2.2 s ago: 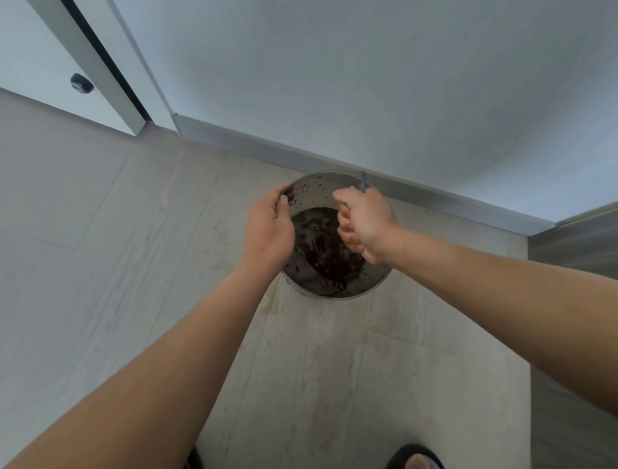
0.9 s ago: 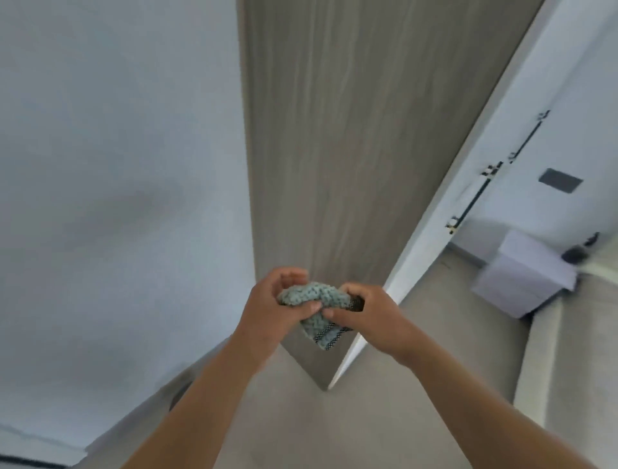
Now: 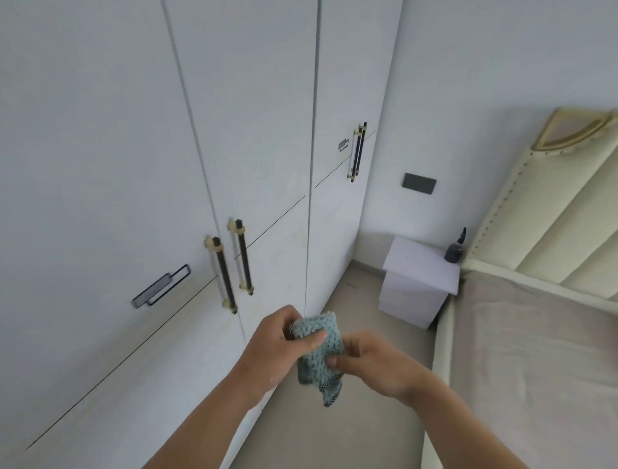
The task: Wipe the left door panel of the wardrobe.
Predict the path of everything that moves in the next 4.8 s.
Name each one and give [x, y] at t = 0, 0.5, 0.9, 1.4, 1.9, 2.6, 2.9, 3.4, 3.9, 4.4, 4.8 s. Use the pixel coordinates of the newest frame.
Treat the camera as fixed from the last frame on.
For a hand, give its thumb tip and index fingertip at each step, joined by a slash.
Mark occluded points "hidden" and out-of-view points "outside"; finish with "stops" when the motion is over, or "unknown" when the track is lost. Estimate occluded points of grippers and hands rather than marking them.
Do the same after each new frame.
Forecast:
blue-green textured rag: [320, 355] [337, 243] [324, 242] [308, 259] [304, 302] [312, 287] [317, 231] [305, 216] [306, 213] [279, 239] [268, 244]
left hand: [324, 337]/[297, 343] [322, 239]/[321, 237] [324, 252]/[328, 243] [312, 256]/[302, 258] [307, 303]/[300, 296] [256, 334]/[240, 334] [234, 324]/[214, 320] [228, 326]/[210, 319] stops
right hand: [323, 363]/[315, 365] [341, 241]/[333, 239] [322, 238]/[314, 241] [310, 255]/[300, 262] [308, 308]/[295, 304] [309, 286]/[308, 286] [314, 235]/[313, 227] [303, 224]/[302, 211] [302, 223]/[301, 208] [282, 243]/[277, 236] [270, 248]/[266, 243]

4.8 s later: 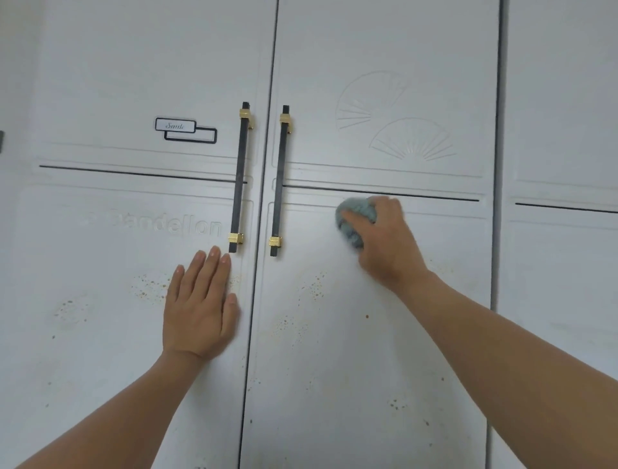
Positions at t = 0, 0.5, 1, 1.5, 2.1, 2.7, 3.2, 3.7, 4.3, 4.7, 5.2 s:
blue-green textured rag: [354, 219] [295, 283] [268, 298] [291, 287] [288, 334] [312, 279] [327, 305] [396, 209] [345, 341] [404, 250] [367, 334]
right hand: [361, 239]/[347, 211] [308, 289]/[295, 277] [275, 302]/[273, 295] [285, 293]/[285, 283] [310, 339]/[289, 327] [325, 294]/[306, 282] [344, 317]/[323, 303] [389, 228]/[378, 204] [359, 348]/[337, 333] [400, 263]/[392, 238] [380, 346]/[357, 329]

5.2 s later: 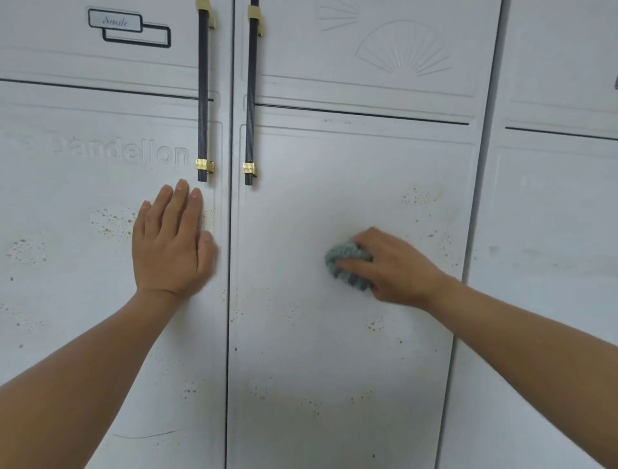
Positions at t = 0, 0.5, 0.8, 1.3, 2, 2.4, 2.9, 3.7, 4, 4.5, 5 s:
blue-green textured rag: [348, 264] [395, 213] [382, 234] [454, 154] [429, 221] [384, 286] [450, 224] [465, 211] [445, 301] [432, 309] [423, 299]
right hand: [360, 275]/[338, 259] [404, 230]/[387, 204] [391, 250]/[375, 224] [449, 175]/[443, 148] [430, 246]/[420, 211] [384, 298]/[372, 281] [458, 258]/[441, 217] [470, 232]/[456, 202] [437, 304]/[426, 303] [432, 337]/[421, 295] [409, 319]/[420, 283]

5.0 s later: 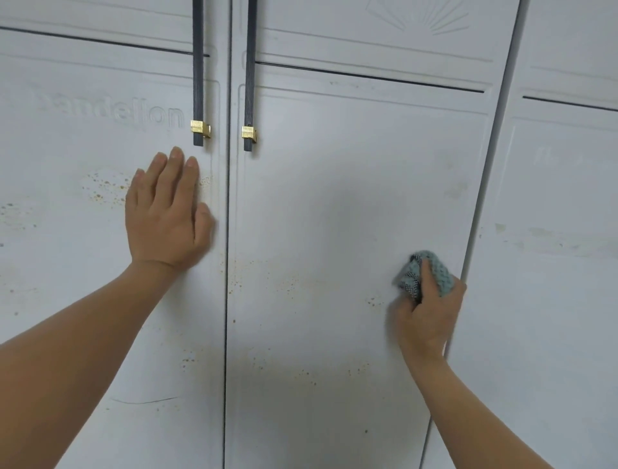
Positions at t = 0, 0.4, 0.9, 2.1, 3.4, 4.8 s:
blue-green textured rag: [424, 276] [335, 285] [317, 304] [368, 207] [248, 272] [242, 340]
left hand: [195, 198]/[182, 156] [196, 200]/[184, 156] [195, 199]/[182, 156] [193, 200]/[181, 156] [192, 201]/[181, 157] [201, 266]/[189, 228]
right hand: [409, 296]/[422, 260] [335, 281]/[328, 278] [325, 297]/[311, 308] [359, 227]/[361, 195] [263, 279]/[247, 260] [254, 339]/[238, 329]

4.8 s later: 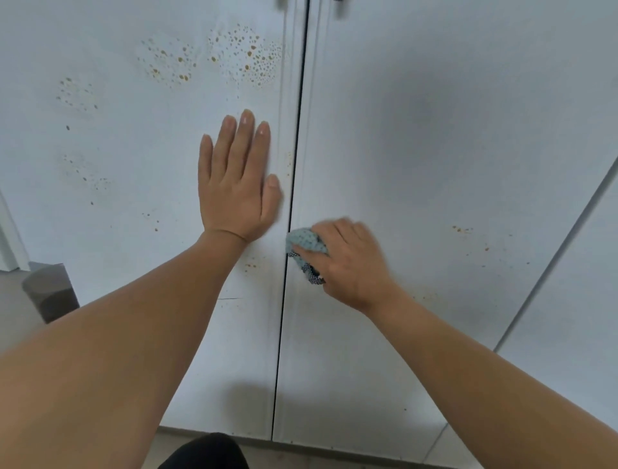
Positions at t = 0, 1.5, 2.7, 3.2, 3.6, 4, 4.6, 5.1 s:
blue-green textured rag: [306, 252] [404, 260] [572, 235] [472, 262] [513, 272] [487, 295] [449, 298] [405, 293]
right hand: [320, 253]/[302, 242] [407, 269]/[396, 241] [545, 249]/[556, 218] [466, 272]/[478, 241] [505, 284]/[518, 254] [470, 304]/[486, 280] [437, 307]/[451, 280] [391, 295]/[403, 275]

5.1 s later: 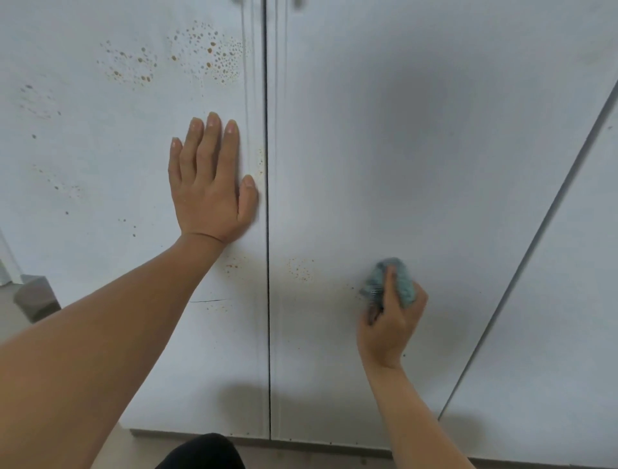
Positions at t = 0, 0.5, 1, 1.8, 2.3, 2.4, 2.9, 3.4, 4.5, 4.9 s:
blue-green textured rag: [387, 284] [363, 276] [330, 296] [319, 275] [291, 314] [293, 279] [283, 309] [306, 275] [316, 331] [391, 312]
left hand: [240, 169]/[220, 121] [241, 169]/[220, 122] [240, 168]/[218, 121] [239, 168]/[218, 121] [238, 170]/[217, 123] [238, 170]/[218, 123] [239, 171]/[218, 125] [245, 245]/[228, 210] stops
right hand: [374, 288]/[385, 266] [361, 284]/[357, 257] [333, 291]/[322, 273] [318, 275]/[313, 255] [297, 303]/[285, 295] [290, 279]/[288, 272] [290, 306]/[278, 292] [309, 281]/[301, 259] [317, 329]/[315, 311] [388, 316]/[392, 296]

